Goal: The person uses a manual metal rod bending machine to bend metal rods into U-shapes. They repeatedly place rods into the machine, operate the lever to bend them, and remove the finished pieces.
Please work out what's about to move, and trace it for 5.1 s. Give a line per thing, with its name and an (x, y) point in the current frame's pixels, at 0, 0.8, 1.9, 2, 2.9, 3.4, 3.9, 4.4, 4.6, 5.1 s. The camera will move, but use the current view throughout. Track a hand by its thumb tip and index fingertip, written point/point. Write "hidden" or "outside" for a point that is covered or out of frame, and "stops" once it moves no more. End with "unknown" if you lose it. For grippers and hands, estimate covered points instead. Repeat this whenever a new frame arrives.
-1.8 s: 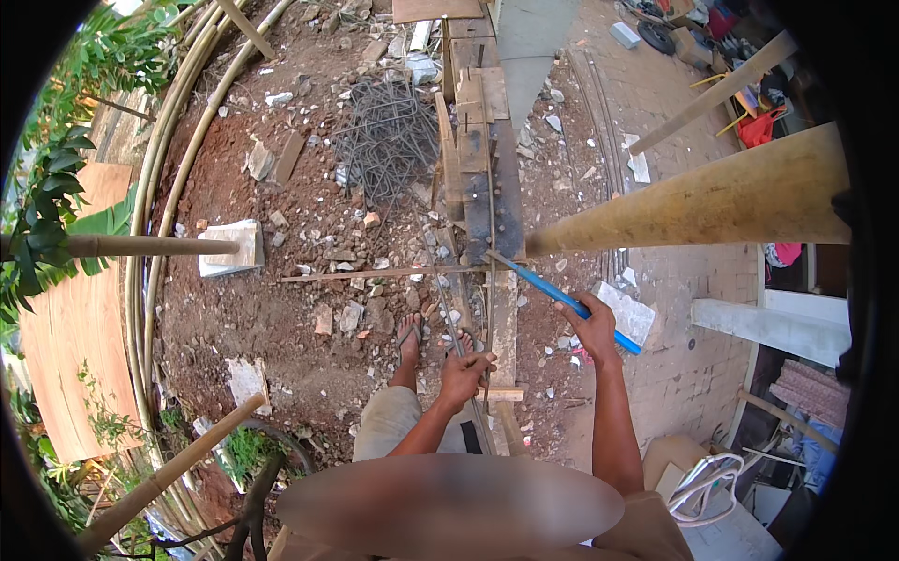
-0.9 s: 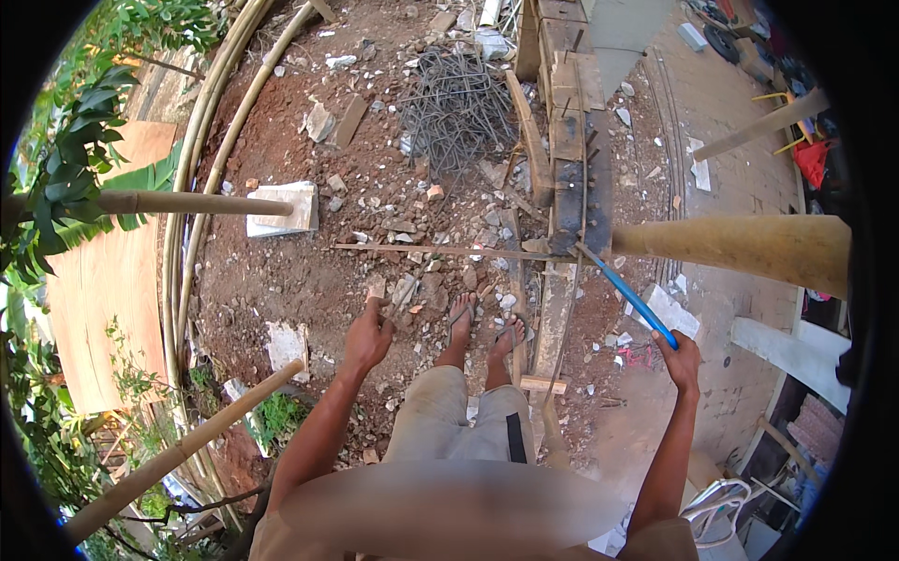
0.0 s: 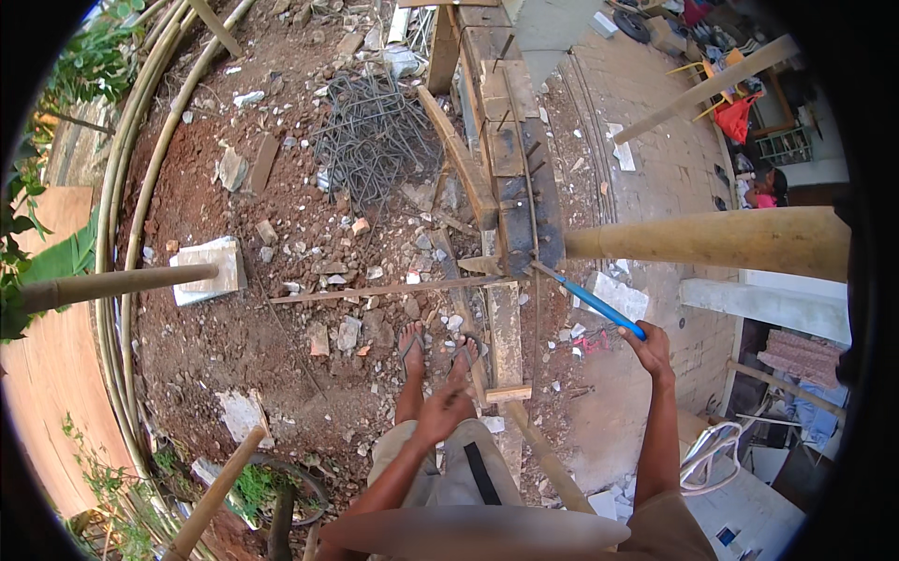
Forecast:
blue-handled bending lever: (591, 300) (568, 328) (529, 336) (532, 344) (474, 363) (491, 358) (577, 257) (558, 258) (565, 248) (612, 208)
steel rod: (532, 210) (526, 246) (521, 250) (519, 251) (533, 265) (532, 254) (526, 296) (524, 291) (529, 292) (463, 171)
left hand: (471, 394)/(468, 384) (481, 371)/(472, 385) (437, 362)/(424, 365) (434, 361)/(420, 366) (388, 276)/(370, 269) (438, 277)/(423, 267) (425, 344)/(414, 332) (429, 340)/(416, 328) (428, 338)/(419, 327) (240, 295)/(251, 302)
right hand: (620, 331)/(636, 345) (579, 358)/(591, 382) (541, 391)/(548, 410) (540, 400)/(549, 417) (417, 401)/(426, 425) (459, 403)/(465, 429) (537, 327)/(537, 329) (531, 317)/(532, 319) (543, 314)/(543, 317) (567, 294)/(569, 262)

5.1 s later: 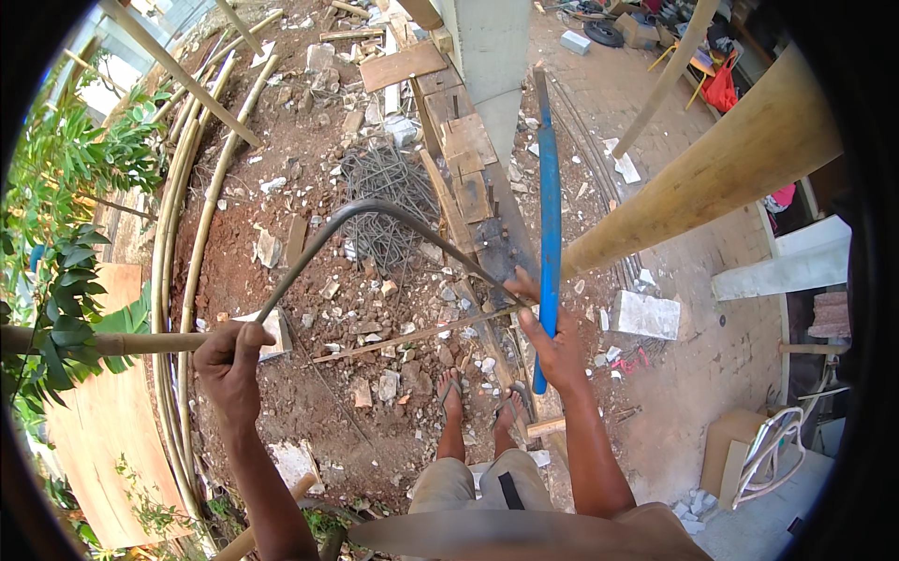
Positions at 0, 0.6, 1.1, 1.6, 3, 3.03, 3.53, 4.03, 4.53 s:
blue-handled bending lever: (551, 224) (565, 314) (556, 327) (552, 334) (571, 346) (574, 343) (587, 313) (575, 318) (581, 326)
steel rod: (421, 227) (502, 255) (508, 255) (511, 258) (506, 259) (506, 259) (505, 251) stops
left hand: (254, 326)/(264, 334) (410, 293)/(394, 293) (403, 272)/(377, 277) (411, 275)/(389, 276) (429, 271)/(415, 273) (429, 270)/(414, 273) (429, 266)/(412, 270) (427, 263)/(409, 268) (523, 383)/(533, 404)
right hand: (522, 310)/(525, 283) (539, 362)/(541, 370) (525, 369)/(526, 379) (523, 377)/(527, 387) (592, 386)/(600, 393) (597, 381)/(607, 388) (616, 332)/(638, 334) (605, 343)/(626, 350) (605, 347)/(623, 355)

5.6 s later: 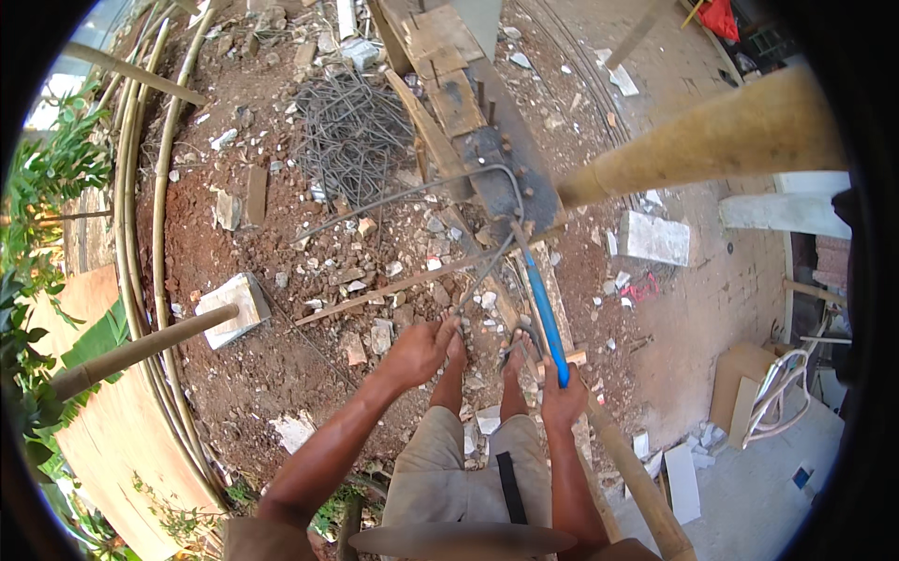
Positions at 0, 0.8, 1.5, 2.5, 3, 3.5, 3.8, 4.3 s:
blue-handled bending lever: (544, 307) (561, 301) (589, 279) (551, 230) (539, 207) (556, 214) (569, 223) (573, 224)
steel rod: (510, 173) (504, 168) (512, 148) (490, 161) (491, 161) (488, 171) (502, 187) (500, 198)
left hand: (448, 319)/(438, 342) (458, 317)/(448, 332) (494, 327)/(483, 339) (503, 324)/(491, 341) (429, 236)/(408, 232) (434, 266)/(441, 295) (457, 280)/(469, 306) (480, 302)/(494, 326)
right hand: (545, 357)/(556, 380) (577, 352)/(591, 372) (606, 333)/(619, 350) (534, 307)/(541, 316) (509, 280)/(512, 300) (553, 278)/(559, 289) (573, 283)/(579, 292) (602, 281)/(612, 281)

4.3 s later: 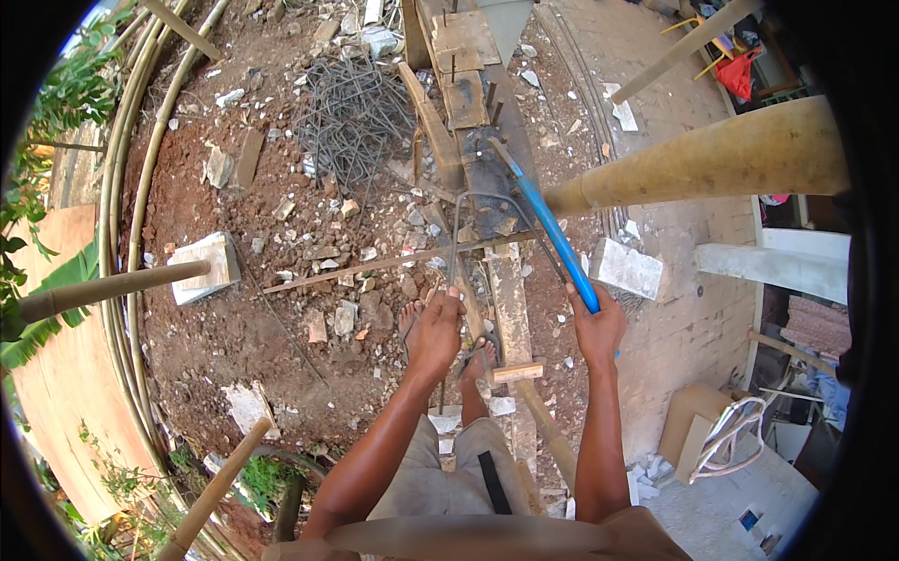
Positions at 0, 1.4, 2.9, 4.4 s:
blue-handled bending lever: (552, 231) (556, 325) (603, 230) (555, 314)
steel rod: (487, 195) (529, 235) (521, 222) (510, 220)
left hand: (452, 289)/(462, 315) (477, 222)/(455, 224) (476, 250)/(485, 251) (438, 252)/(407, 244)
right hand: (571, 289)/(581, 292) (550, 380)/(552, 393) (556, 283)/(558, 270) (543, 367)/(541, 370)

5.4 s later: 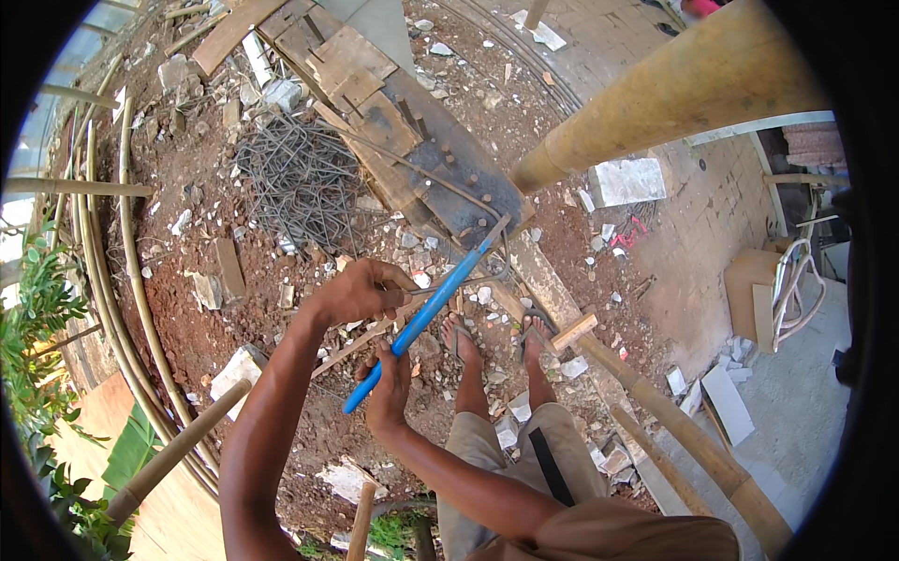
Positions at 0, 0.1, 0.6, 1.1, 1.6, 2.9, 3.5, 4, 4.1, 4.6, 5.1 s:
blue-handled bending lever: (426, 314) (424, 315) (438, 320) (478, 324) (443, 332) (446, 320) (468, 326) (473, 333) (474, 343) (518, 368) (601, 237)
left hand: (402, 301)/(409, 294) (405, 301)/(410, 294) (422, 308)/(421, 305) (458, 323)/(453, 317) (425, 312)/(421, 303) (438, 317)/(440, 315) (467, 323)/(469, 324) (467, 317)/(467, 313) (468, 319)/(465, 312) (485, 341)/(478, 333) (473, 330)/(457, 327)
right hand: (383, 341)/(378, 347) (384, 345)/(378, 352) (394, 363)/(397, 373) (445, 377)/(443, 376) (407, 374)/(407, 378) (403, 371)/(402, 372) (448, 390)/(447, 385) (449, 387)/(446, 383) (451, 392)/(452, 390) (501, 422)/(499, 422) (625, 285)/(625, 281)

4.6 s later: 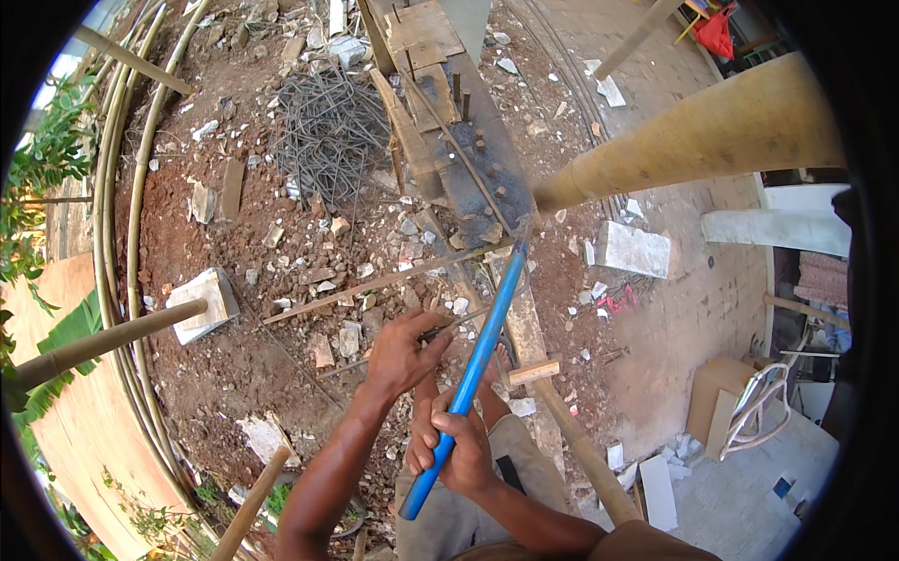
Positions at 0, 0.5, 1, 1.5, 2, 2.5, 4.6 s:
blue-handled bending lever: (475, 367) (596, 278) (595, 229) (590, 231) (586, 247) (597, 247) (534, 280)
steel rod: (511, 238) (509, 242) (505, 238) (503, 236) (497, 239) (499, 229) (481, 171)
left hand: (449, 335)/(445, 325) (441, 319)/(426, 313) (439, 315)/(424, 316) (434, 315)/(415, 318) (425, 302)/(397, 307) (446, 309)/(432, 301) (409, 189)/(394, 197)
right hand: (439, 416)/(437, 416) (604, 332)/(604, 329) (616, 246)/(638, 247) (606, 247)/(630, 250) (598, 266)/(624, 277) (613, 267)/(640, 271) (502, 306)/(505, 303)

